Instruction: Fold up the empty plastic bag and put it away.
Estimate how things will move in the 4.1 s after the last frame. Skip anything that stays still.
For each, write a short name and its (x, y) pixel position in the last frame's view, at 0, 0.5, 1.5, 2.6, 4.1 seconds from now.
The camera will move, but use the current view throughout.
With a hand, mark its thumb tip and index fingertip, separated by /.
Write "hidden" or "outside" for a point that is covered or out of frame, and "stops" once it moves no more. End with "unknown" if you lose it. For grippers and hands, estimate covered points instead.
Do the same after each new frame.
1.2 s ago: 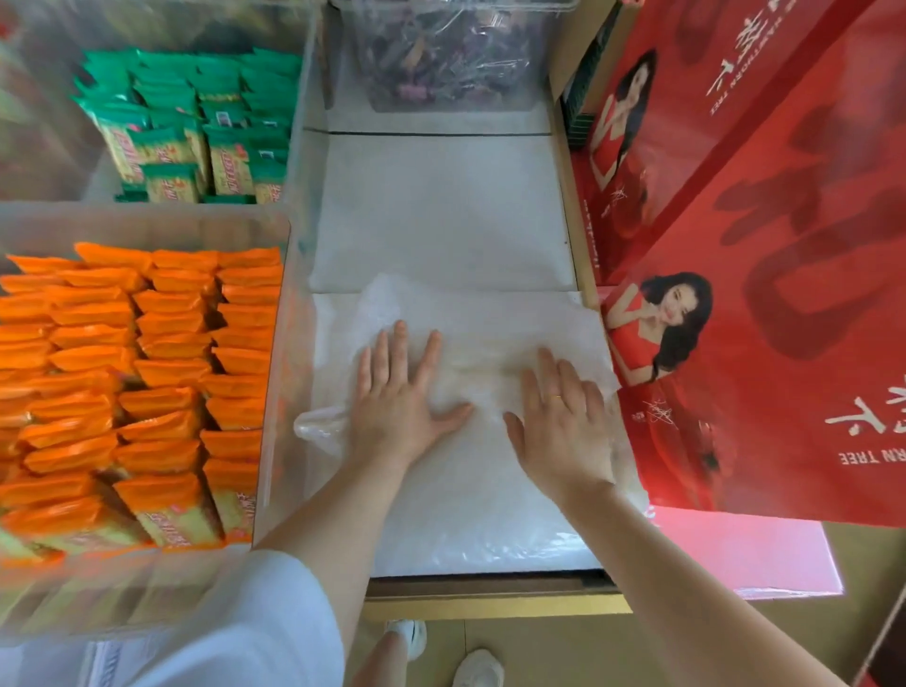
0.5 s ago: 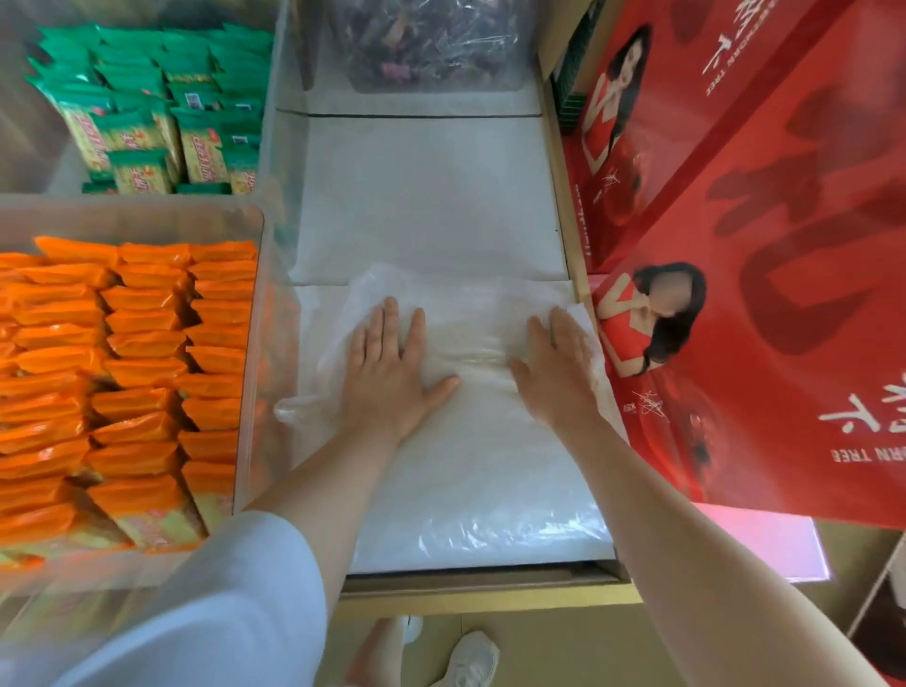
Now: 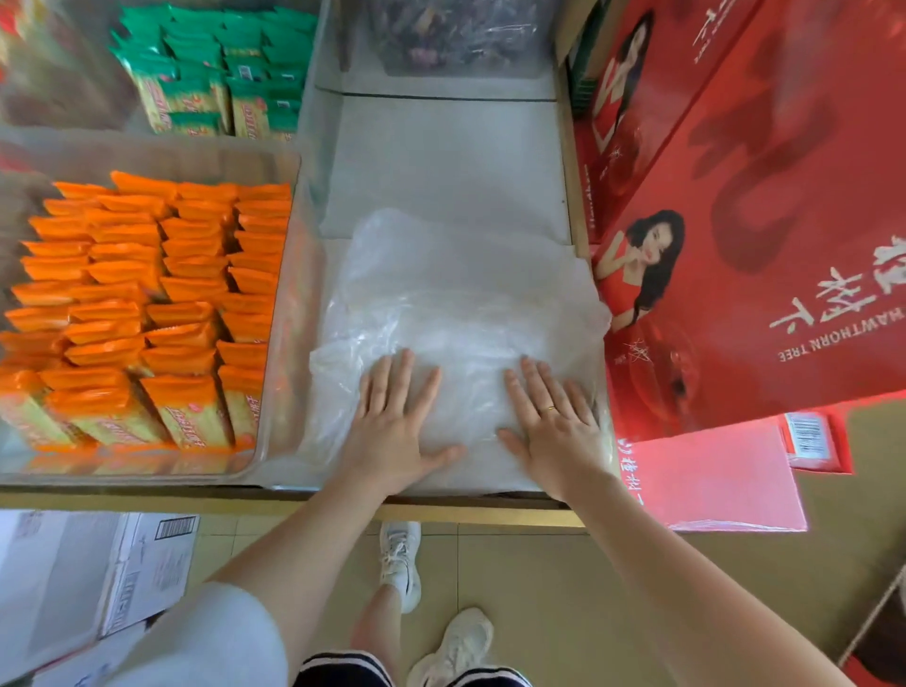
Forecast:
translucent white plastic bag: (464, 354) (461, 357) (485, 450) (470, 366) (498, 365)
left hand: (462, 445)/(434, 362) (442, 466)/(420, 404) (367, 405)/(392, 376) (455, 349)/(472, 328) (465, 351)/(442, 316)
right hand: (501, 428)/(515, 383) (532, 497)/(524, 415) (567, 405)/(580, 426) (536, 394)/(557, 352) (492, 328)/(487, 319)

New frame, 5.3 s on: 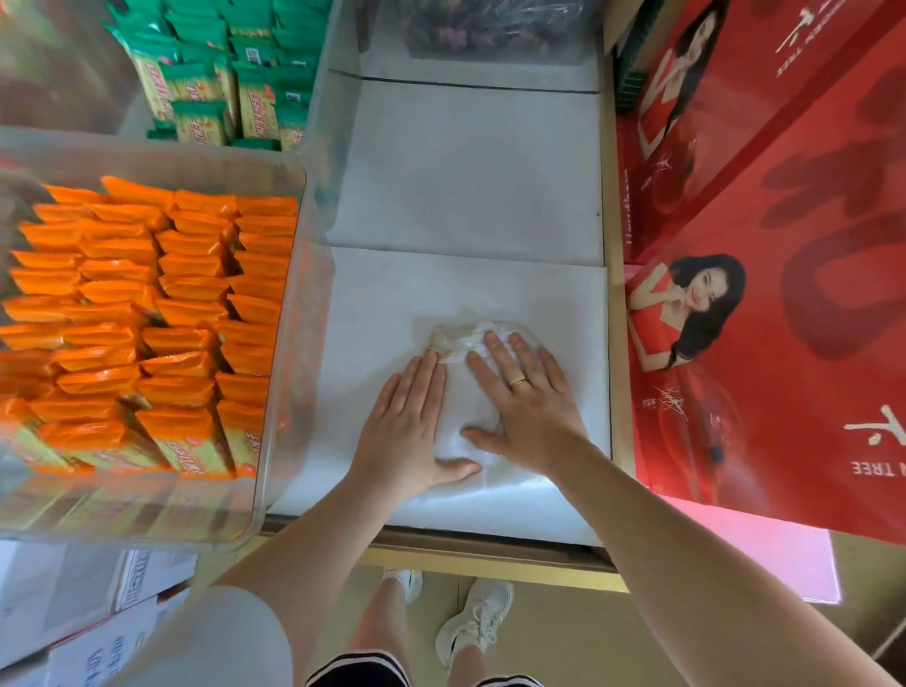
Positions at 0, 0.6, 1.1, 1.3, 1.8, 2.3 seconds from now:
translucent white plastic bag: (478, 408) (488, 411) (501, 289) (482, 211) (507, 179) (503, 182)
left hand: (472, 467)/(427, 382) (459, 499)/(446, 391) (435, 250)/(425, 252) (427, 144)/(401, 145) (465, 162)/(423, 122) (442, 235)/(468, 180)
right hand: (463, 426)/(473, 345) (520, 482)/(523, 395) (561, 268)/(565, 255) (527, 238)/(538, 199) (548, 171)/(578, 167) (495, 242)/(515, 211)

